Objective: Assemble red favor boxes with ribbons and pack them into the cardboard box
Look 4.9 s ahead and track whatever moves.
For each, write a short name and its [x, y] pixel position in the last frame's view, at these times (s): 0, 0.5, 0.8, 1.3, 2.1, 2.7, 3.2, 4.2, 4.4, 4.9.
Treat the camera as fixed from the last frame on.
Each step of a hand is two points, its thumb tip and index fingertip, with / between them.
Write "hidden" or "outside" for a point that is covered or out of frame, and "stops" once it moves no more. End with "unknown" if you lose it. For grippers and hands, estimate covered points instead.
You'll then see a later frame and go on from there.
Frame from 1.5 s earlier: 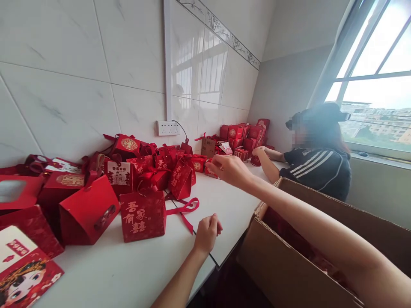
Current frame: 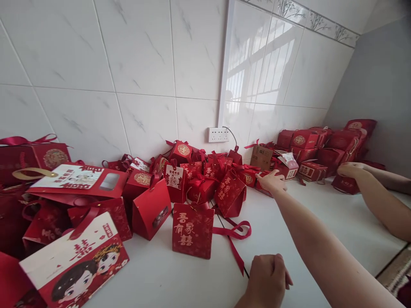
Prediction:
red favor box with bow and gold emblem: [266, 183] [275, 189] [285, 222] outside outside outside outside outside outside outside
left hand: [280, 250]/[289, 283] [275, 245]/[286, 274] [248, 229]/[258, 248] outside unknown
right hand: [257, 171]/[279, 171] [269, 185]/[276, 172] [299, 232]/[286, 192] outside/[246, 281] outside/[236, 296] outside outside outside outside unknown

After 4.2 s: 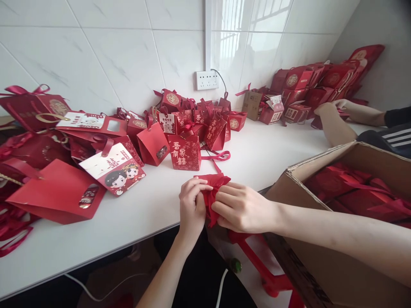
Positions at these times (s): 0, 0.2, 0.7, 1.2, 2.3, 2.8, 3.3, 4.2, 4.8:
red favor box with bow and gold emblem: [213, 195] [213, 195] [212, 196] [213, 197] [215, 196] [217, 196] [225, 190] [225, 156] [226, 153]
left hand: [199, 189]/[211, 192] [204, 186]/[212, 191] [210, 186]/[212, 189] [209, 186]/[213, 189] [202, 175]/[191, 189] [202, 182]/[194, 197] [211, 175]/[206, 190] [248, 185]/[245, 195] [223, 188]/[225, 196]
right hand: [215, 208]/[224, 214] [214, 210]/[223, 217] [212, 214]/[217, 217] [215, 201]/[227, 203] [216, 174]/[235, 187] [230, 183]/[238, 188] [234, 203]/[218, 167] [240, 165]/[238, 124] [235, 168]/[248, 120]

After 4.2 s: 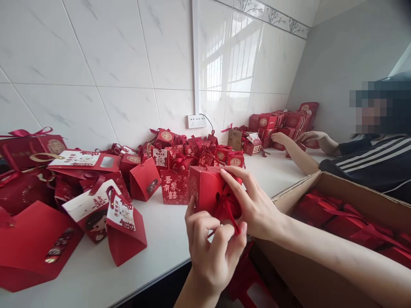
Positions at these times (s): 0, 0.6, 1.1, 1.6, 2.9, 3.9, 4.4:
red favor box with bow and gold emblem: [214, 194] [215, 191] [295, 184] outside outside hidden hidden
red favor box with bow and gold emblem: [236, 159] [236, 159] [236, 159] [236, 159] [236, 159] [238, 159] [220, 209]
left hand: [235, 221]/[234, 232] [214, 226]/[216, 234] [245, 217]/[242, 203] [239, 222]/[248, 205] [246, 218]/[249, 211] [233, 205]/[237, 204] [205, 187]/[210, 187]
right hand: [228, 202]/[221, 170] [224, 204]/[229, 165] [321, 180]/[300, 183] outside [378, 212]/[391, 212] [236, 161]/[241, 150] [242, 206]/[222, 184]

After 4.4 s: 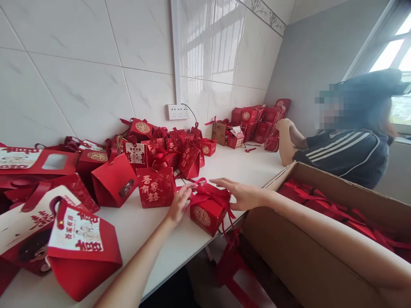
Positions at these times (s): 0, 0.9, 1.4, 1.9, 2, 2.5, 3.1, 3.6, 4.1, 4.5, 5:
red favor box with bow and gold emblem: [209, 210] [207, 195] [207, 194] [210, 196] [211, 196] [209, 196] [209, 196] [210, 196] [208, 196] [209, 197] [211, 194]
left hand: [191, 186]/[196, 185] [206, 202]/[198, 179] [201, 193]/[198, 180] [210, 198]/[200, 180] [211, 198]/[201, 181] [211, 197]/[201, 181] [210, 198]/[195, 186] [200, 187]/[197, 190] [198, 187]/[195, 190] [202, 189]/[199, 191] [217, 209]/[221, 209]
right hand: [232, 203]/[209, 182] [220, 191]/[222, 187] [221, 201]/[229, 205] [219, 205]/[230, 208] [219, 193]/[229, 194] [217, 196]/[225, 198] [224, 200]/[229, 204] [225, 201]/[225, 205] [223, 200]/[229, 202] [219, 214]/[211, 181] [220, 209]/[216, 177]

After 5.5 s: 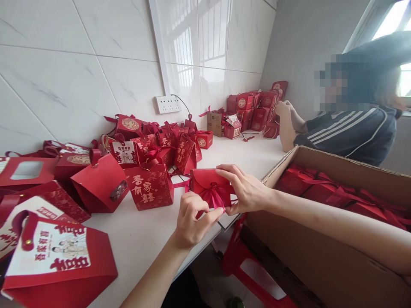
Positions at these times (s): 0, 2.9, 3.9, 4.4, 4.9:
red tapered box with white printed flap: [61, 260] [61, 260] [61, 260] outside [219, 179]
left hand: [218, 209]/[224, 210] [209, 215]/[212, 216] [192, 216]/[189, 213] unknown
right hand: [224, 203]/[216, 171] [242, 157]/[243, 152] outside/[26, 259] outside/[47, 274] [224, 174]/[228, 172]

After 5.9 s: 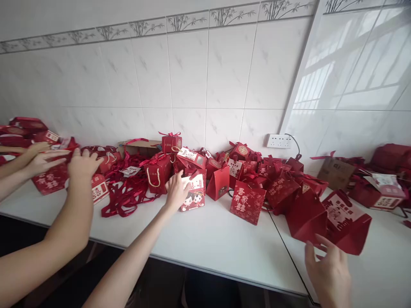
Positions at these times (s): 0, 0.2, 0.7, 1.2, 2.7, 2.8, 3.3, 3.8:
red and white box with cartoon couple: [192, 192] [197, 200] [329, 243] [322, 228] stops
red favor box with bow and rope handle: [157, 173] [157, 173] [162, 164] [187, 188] [263, 248] [264, 249] [267, 255] [269, 251]
left hand: [187, 182]/[186, 173] [188, 194]/[192, 195] [172, 166]/[152, 156] [195, 204]/[164, 184] [263, 250]/[269, 244] [261, 238]/[266, 232] [265, 242]/[263, 243] [267, 239]/[265, 240]
right hand: [307, 239]/[313, 234] [265, 243]/[270, 229] [311, 240]/[321, 242] [277, 280]/[284, 262] [269, 267]/[259, 255] [268, 267]/[260, 256] [286, 295]/[281, 274] [289, 265]/[293, 290]

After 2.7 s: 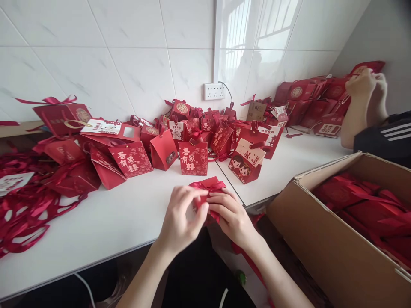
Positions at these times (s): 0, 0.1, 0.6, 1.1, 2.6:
left hand: [205, 201]/[210, 193] [204, 190]/[209, 183] [210, 191]/[209, 193] [211, 188]/[210, 189] [197, 187]/[195, 194]
right hand: [213, 211]/[203, 207] [213, 210]/[204, 207] [225, 226]/[221, 211] [227, 200]/[232, 215] [228, 179]/[233, 189]

